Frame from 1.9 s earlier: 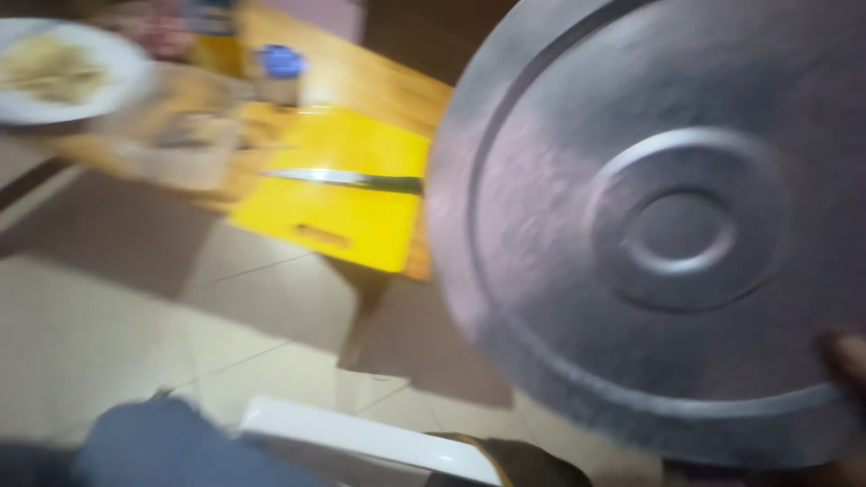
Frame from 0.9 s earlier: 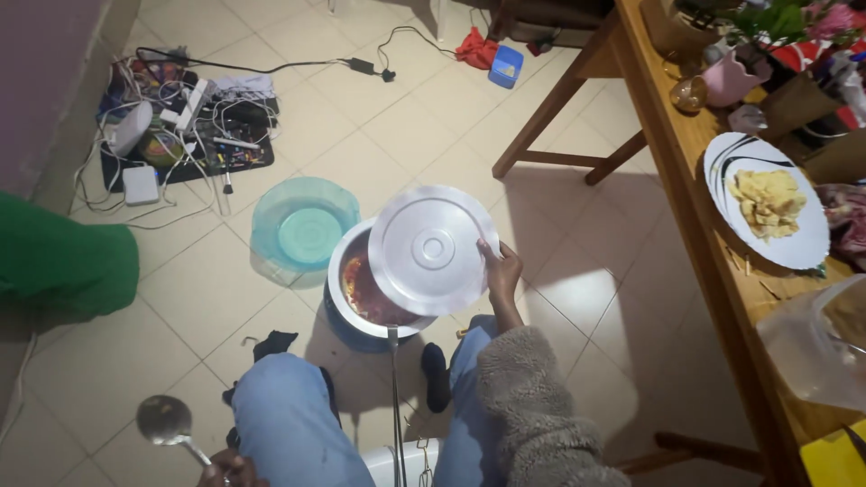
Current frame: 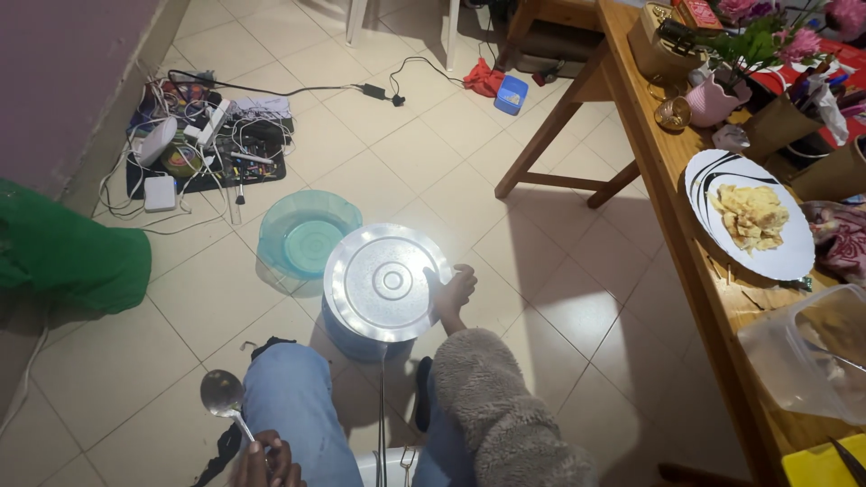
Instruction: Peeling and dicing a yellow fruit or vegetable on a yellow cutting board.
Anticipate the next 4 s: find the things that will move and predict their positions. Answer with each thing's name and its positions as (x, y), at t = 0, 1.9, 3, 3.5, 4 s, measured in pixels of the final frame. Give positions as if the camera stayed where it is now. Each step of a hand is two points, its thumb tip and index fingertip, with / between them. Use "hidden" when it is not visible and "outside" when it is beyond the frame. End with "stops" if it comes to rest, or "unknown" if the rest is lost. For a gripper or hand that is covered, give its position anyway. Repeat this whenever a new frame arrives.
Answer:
round aluminium pot lid: (390, 281) (419, 300) stops
metal spoon: (231, 407) (457, 346) (424, 374) (426, 368) (425, 366)
long flat metal tongs: (383, 413) (392, 391) (399, 384) (398, 378) (396, 375)
left hand: (250, 447)/(276, 442) (383, 444)/(407, 452) (389, 384)/(398, 380) (389, 385)/(397, 382) (384, 389)/(394, 394)
right hand: (426, 271)/(458, 267) (440, 367)/(427, 369) (391, 419)/(415, 407) (403, 412)/(420, 402) (401, 413)/(417, 405)

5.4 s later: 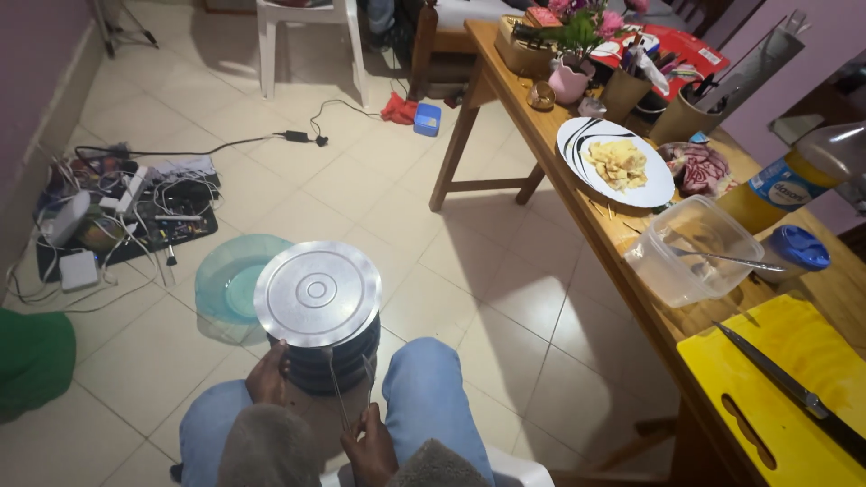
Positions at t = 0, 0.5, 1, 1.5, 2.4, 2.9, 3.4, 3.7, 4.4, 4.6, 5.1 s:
metal spoon: (368, 379) (369, 379) (372, 384) (375, 389) (374, 396) (376, 393) (373, 394) (383, 387) (368, 353) (355, 356) (348, 362)
long flat metal tongs: (340, 403) (340, 402) (340, 406) (344, 409) (339, 408) (344, 407) (342, 405) (351, 389) (325, 389) (329, 385) (336, 381)
left hand: (281, 344)/(283, 345) (289, 345)/(291, 350) (290, 345)/(292, 350) (288, 343)/(292, 350) (305, 350)/(305, 358) (307, 349)/(307, 357) (289, 346)/(295, 359) (317, 408)/(340, 421) (326, 400)/(336, 424) (331, 399)/(347, 408) (339, 394)/(353, 402)
right hand: (345, 432)/(363, 419) (346, 435)/(363, 423) (348, 440)/(365, 428) (357, 444)/(370, 436) (354, 455)/(369, 444) (356, 454)/(370, 443) (354, 452)/(369, 444) (360, 440)/(375, 434) (350, 392)/(361, 397) (343, 393)/(354, 399) (344, 393)/(352, 408)

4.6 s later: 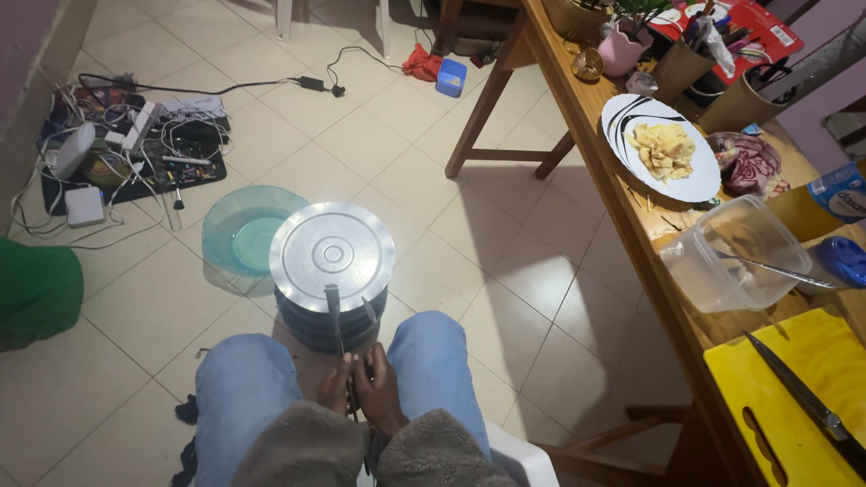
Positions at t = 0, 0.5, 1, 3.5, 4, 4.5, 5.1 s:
metal spoon: (372, 321) (364, 325) (373, 323) (711, 276) (731, 270) outside outside
long flat metal tongs: (341, 345) (347, 343) (349, 343) hidden hidden (568, 283) (744, 255)
clear plastic container: (736, 254) (736, 254) (736, 254) (736, 254) (776, 254) outside outside
right hand: (357, 355)/(368, 362) (358, 355)/(364, 370) (365, 352)/(365, 371) (750, 306)/(734, 289) (721, 306)/(731, 302) outside outside

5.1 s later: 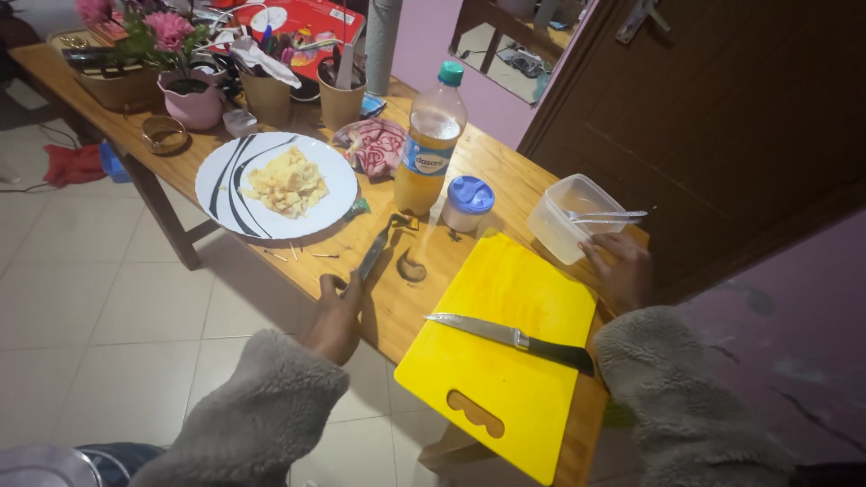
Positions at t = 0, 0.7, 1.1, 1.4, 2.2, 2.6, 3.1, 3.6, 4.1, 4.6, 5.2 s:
metal spoon: (598, 221) (567, 80) stops
long flat metal tongs: (368, 264) (369, 255) (251, 140) (251, 140) (251, 140) (251, 140) (251, 140) (251, 140) (328, 168) (333, 184) (323, 94)
clear plastic container: (576, 219) (560, 84) stops
left hand: (346, 314)/(359, 269) (360, 288)/(364, 276) (251, 381)/(263, 316) (182, 361)/(197, 311) (172, 244)/(171, 236) (230, 296)/(312, 244) outside/(523, 455) (287, 353)/(279, 344) (312, 348)/(317, 355) (298, 318)/(308, 325) (290, 179)/(283, 138)
right hand: (584, 247)/(592, 236) (583, 283)/(602, 245) (592, 394)/(630, 363) (610, 443)/(641, 448) (37, 340)/(16, 280) (158, 296)/(155, 278) (291, 177)/(284, 166) (454, 401)/(492, 391) (439, 399)/(489, 388) (438, 391)/(487, 379) (437, 392)/(482, 381)

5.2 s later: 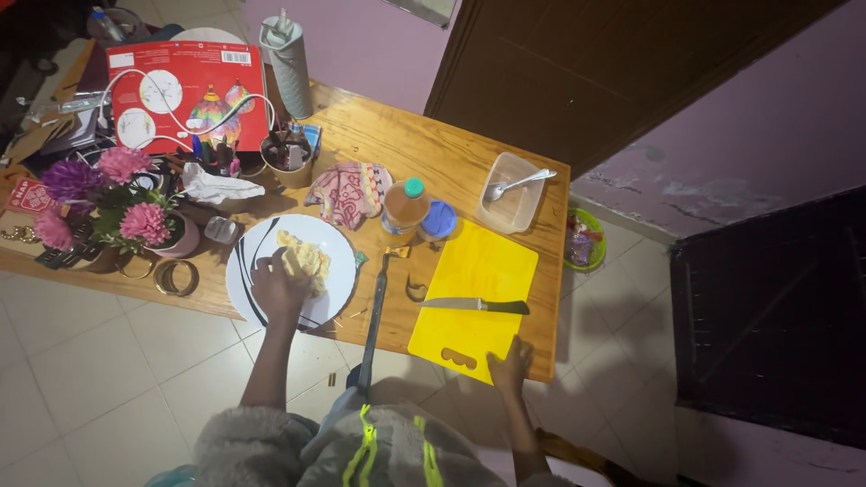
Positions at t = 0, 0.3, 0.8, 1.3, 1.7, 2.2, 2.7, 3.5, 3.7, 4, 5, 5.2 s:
black-handled kitchen knife: (478, 304) (478, 304) (478, 304) (479, 306) (471, 316) (486, 320) (474, 320) (466, 317) (463, 313) (461, 311) (473, 321) (474, 318)
pale yellow food piece: (306, 260) (305, 255) (304, 254) (360, 261) (416, 312) (439, 299) (435, 299) stops
left hand: (311, 278)/(288, 252) (311, 271)/(284, 246) (304, 263)/(298, 252) (340, 264)/(344, 262) (416, 303)/(416, 295) (437, 309)/(429, 284) (437, 317)/(423, 292) (427, 313)/(421, 289) stops
right hand: (489, 354)/(515, 332) (492, 357)/(510, 336) (495, 358)/(511, 338) (499, 341)/(503, 311) (473, 334)/(474, 318) (475, 358)/(474, 356) (468, 360)/(467, 356) (458, 352)/(458, 324) (457, 350)/(457, 321) (454, 345)/(453, 316) (468, 367)/(466, 337) (469, 362)/(467, 333)

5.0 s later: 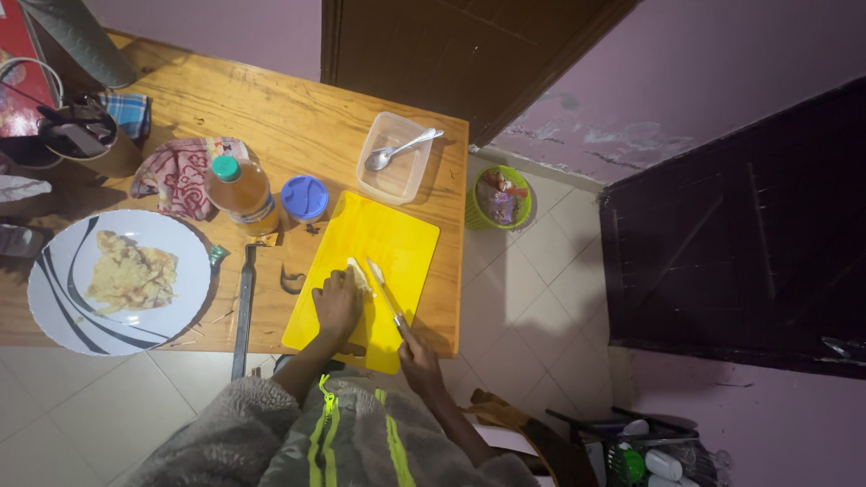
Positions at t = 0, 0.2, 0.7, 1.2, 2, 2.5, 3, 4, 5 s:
black-handled kitchen knife: (392, 304) (392, 303) (380, 300) (376, 294) (384, 327) (411, 323) (424, 313) (405, 324) (387, 298)
left hand: (360, 293)/(349, 268) (360, 292)/(350, 269) (358, 290)/(353, 270) (358, 292)/(352, 271) (357, 291)/(352, 274) (358, 295)/(360, 246) (366, 283)/(383, 273) (342, 283)/(346, 267) (349, 276)/(350, 262)
right hand: (403, 346)/(400, 315) (404, 341)/(401, 311) (390, 333)/(389, 302) (385, 327)/(384, 296) (393, 359)/(390, 330) (418, 363)/(421, 336) (424, 347)/(429, 321) (417, 355)/(414, 331) (400, 333)/(397, 307)

